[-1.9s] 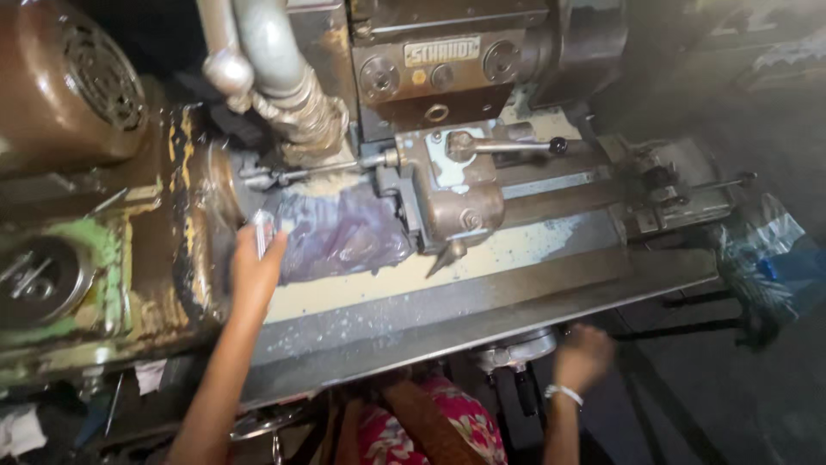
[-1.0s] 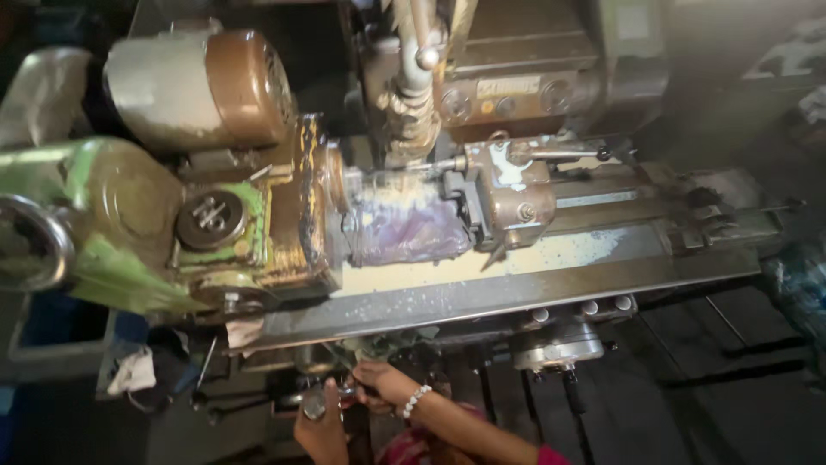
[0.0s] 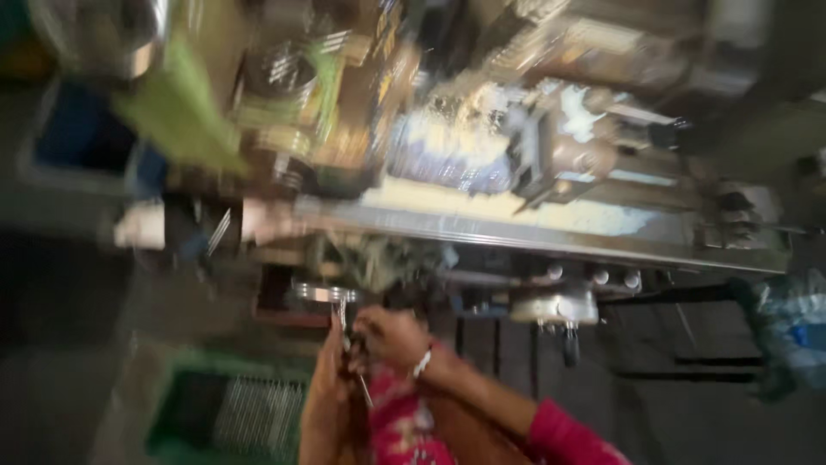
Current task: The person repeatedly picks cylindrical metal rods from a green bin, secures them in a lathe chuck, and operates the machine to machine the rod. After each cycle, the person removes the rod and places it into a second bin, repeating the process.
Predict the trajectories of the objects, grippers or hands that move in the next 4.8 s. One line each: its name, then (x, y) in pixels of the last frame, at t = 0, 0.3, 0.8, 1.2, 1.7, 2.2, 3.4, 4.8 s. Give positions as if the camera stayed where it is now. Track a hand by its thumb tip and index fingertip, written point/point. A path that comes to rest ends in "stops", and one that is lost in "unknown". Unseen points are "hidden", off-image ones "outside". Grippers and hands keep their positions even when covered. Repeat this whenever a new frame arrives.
steel rod: (359, 375) (297, 389) (282, 404) (300, 413) (300, 413) (300, 413) (300, 413) hidden
steel rod: hidden hidden hidden hidden hidden hidden (326, 384) (442, 295)
round metal clamp collar: (352, 344) (431, 313) hidden hidden hidden hidden (406, 331) (445, 290)
small metal key wrench: (364, 338) (447, 314) hidden hidden hidden hidden (424, 325) (481, 304)
left hand: (344, 322)/(359, 329) (317, 384)/(304, 384) (292, 414)/(287, 393) outside outside outside (347, 380)/(347, 366) (436, 304)/(449, 284)
right hand: (364, 328)/(364, 318) (451, 315)/(449, 311) (501, 344)/(504, 340) (508, 340)/(510, 333) (506, 340)/(504, 335) (512, 348)/(514, 344) (426, 325)/(427, 321) (488, 311)/(490, 299)

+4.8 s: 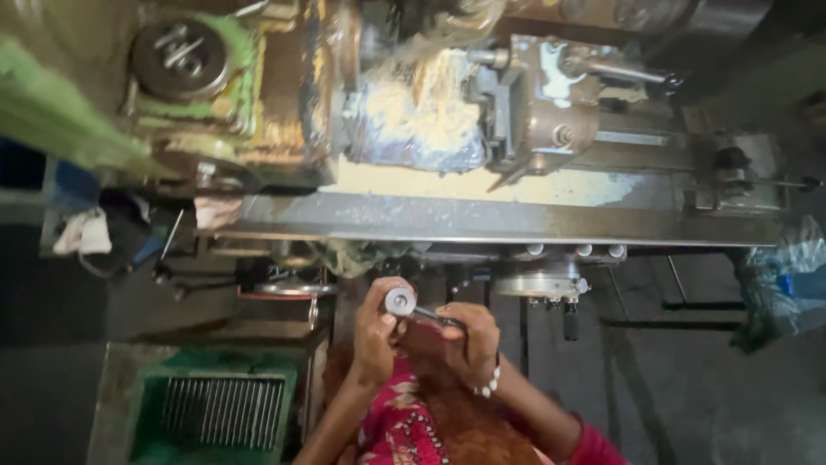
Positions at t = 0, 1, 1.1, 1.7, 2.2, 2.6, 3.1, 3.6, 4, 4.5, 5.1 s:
steel rod: hidden (423, 49) (423, 49) (423, 49) (423, 49) (423, 49) (423, 49) (423, 49) (423, 49) (416, 65) (419, 69)
steel rod: (399, 305) (446, 282) (445, 278) (398, 253) (427, 222) (452, 220) (476, 121) (472, 142) (435, 68) (418, 80) (422, 55)
round metal clamp collar: (400, 302) (475, 248) (467, 247) (461, 277) (438, 167) (470, 150) (505, 85) (494, 86) (439, 77) (386, 69) (394, 46)
small metal key wrench: (436, 318) (480, 275) (473, 271) (478, 233) (483, 202) (486, 179) (542, 140) hidden hidden hidden hidden
metal lever with black ball knob: (629, 74) (629, 74) (629, 74) (629, 74) (629, 74) (629, 74) (629, 74) (629, 74) (614, 78) (611, 76) (615, 71)
left hand: (393, 316)/(407, 292) (442, 252)/(459, 271) (436, 247)/(454, 263) (466, 299)/(454, 282) (454, 187)/(442, 196) (460, 166)/(456, 182) (506, 133)/(486, 149) (490, 102)/(477, 120) (423, 38)/(414, 39) (395, 42)/(396, 37) (392, 42)/(388, 47)
right hand: (444, 326)/(446, 311) (498, 278)/(492, 278) (487, 281)/(490, 272) (464, 275)/(463, 288) (503, 203)/(506, 206) (489, 194)/(499, 169) (522, 138)/(550, 145) (575, 106)/(578, 121) (635, 94)/(646, 90) (640, 87)/(646, 82) (643, 80)/(648, 74)

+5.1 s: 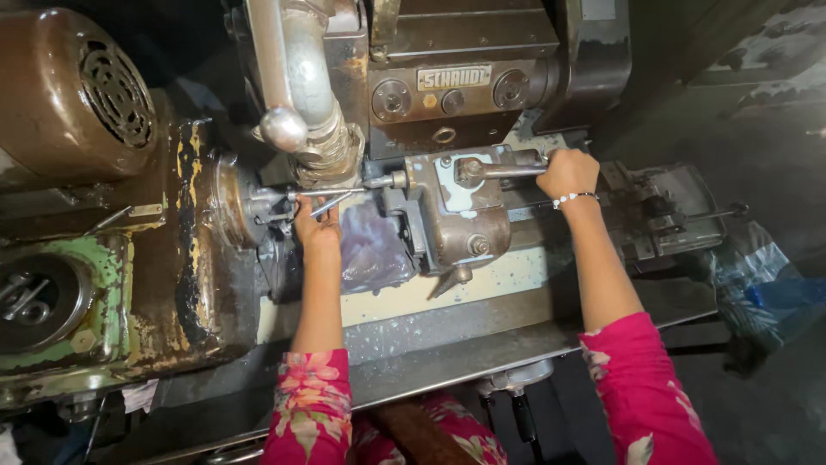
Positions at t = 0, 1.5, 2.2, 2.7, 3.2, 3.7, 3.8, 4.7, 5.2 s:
steel rod: (325, 205) (244, 299) outside outside outside outside outside outside outside
round metal clamp collar: hidden (243, 283) outside outside outside (403, 457) hidden hidden hidden
left hand: (294, 183)/(293, 186) (261, 301)/(240, 295) outside outside outside outside outside outside outside
right hand: (546, 171)/(549, 164) (478, 344)/(478, 339) outside outside outside (423, 437)/(429, 427) (436, 436)/(441, 426) (440, 432)/(442, 426) (442, 451)/(443, 443)

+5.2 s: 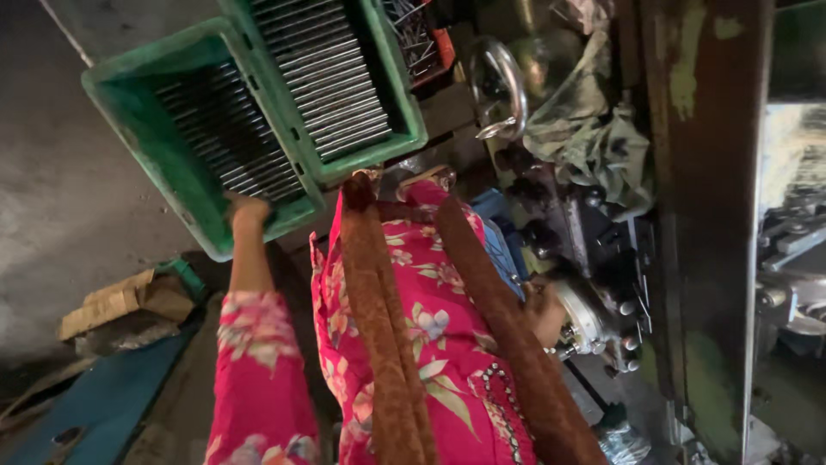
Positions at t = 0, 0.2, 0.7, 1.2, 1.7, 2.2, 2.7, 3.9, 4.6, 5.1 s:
steel rod: (252, 201) (253, 184) (530, 192) (558, 235) (606, 315) (710, 325) (674, 257) outside outside outside
round metal clamp collar: hidden hidden (568, 192) (582, 234) (594, 309) (698, 314) (746, 287) outside outside outside
small metal key wrench: hidden hidden (583, 210) (577, 252) (553, 293) (638, 275) hidden outside hidden hidden
metal lever with black ball knob: outside outside outside outside outside outside outside outside outside (803, 305)
left hand: (271, 186)/(226, 185) (268, 177)/(251, 170) (537, 196)/(532, 187) (571, 221)/(575, 224) (576, 324)/(598, 288) (655, 299)/(642, 276) (654, 204)/(638, 227) outside outside outside
right hand: (529, 287)/(534, 286) (527, 284)/(533, 283) (591, 217)/(588, 217) (576, 254)/(583, 258) (569, 305)/(548, 292) (650, 292)/(622, 296) (711, 289)/(746, 292) outside outside (825, 348)/outside

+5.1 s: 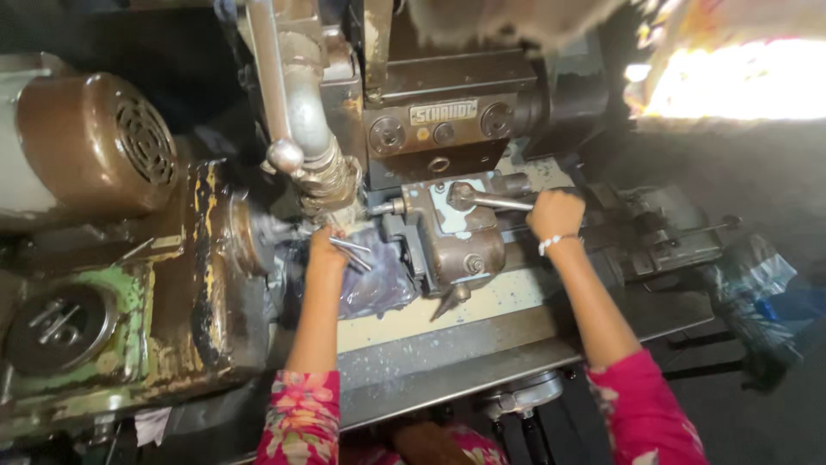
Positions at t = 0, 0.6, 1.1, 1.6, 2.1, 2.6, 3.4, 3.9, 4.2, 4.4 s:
steel rod: (343, 244) (345, 246) (333, 236) (328, 231) (329, 229) (328, 229) (329, 228) (208, 361) outside outside
steel rod: (348, 256) (348, 231) (337, 224) stops
round metal clamp collar: (299, 248) (311, 263) hidden hidden hidden hidden hidden (189, 372) outside outside
round metal clamp collar: (319, 239) (315, 232) (306, 226) (296, 224) (296, 227) stops
left hand: (327, 199)/(331, 206) (319, 226)/(316, 226) (305, 216)/(308, 214) (295, 217)/(304, 215) (293, 215)/(300, 211) (293, 215)/(303, 208) (296, 215)/(302, 210) (223, 358)/(227, 364) outside outside
right hand: (536, 209)/(543, 206) (533, 193)/(539, 188) (534, 192)/(538, 187) (535, 201)/(541, 197) (538, 220)/(542, 219) (536, 216)/(541, 213) (536, 201)/(555, 189) (527, 389)/(524, 382) (476, 389)/(462, 372) (374, 455)/(361, 456)

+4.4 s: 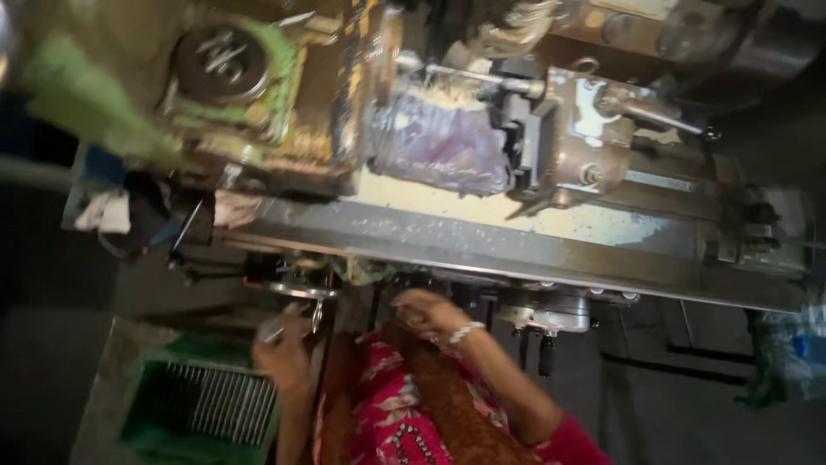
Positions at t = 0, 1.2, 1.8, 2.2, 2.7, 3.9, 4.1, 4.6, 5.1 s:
steel rod: (284, 328) (339, 353) (253, 403) (276, 403) (276, 403) hidden hidden hidden hidden
steel rod: hidden hidden hidden hidden outside (312, 380) (331, 375) (341, 413) (353, 382)
round metal clamp collar: (268, 336) (349, 317) hidden hidden hidden (306, 372) (336, 373) (366, 403) (376, 375)
small metal key wrench: hidden (374, 317) hidden hidden hidden (325, 379) (341, 394) hidden hidden
left hand: (292, 312)/(296, 312) (332, 354)/(328, 358) (249, 416)/(232, 399) outside outside (311, 367)/(330, 366) (325, 365)/(344, 359) (365, 431)/(355, 400) (361, 391)/(365, 385)
right hand: (417, 302)/(404, 299) (369, 319)/(373, 313) (460, 330)/(462, 324) (445, 323)/(449, 317) (453, 329)/(455, 323) (339, 387)/(332, 381) (356, 401)/(353, 397) (387, 383)/(378, 397) (385, 358)/(397, 373)

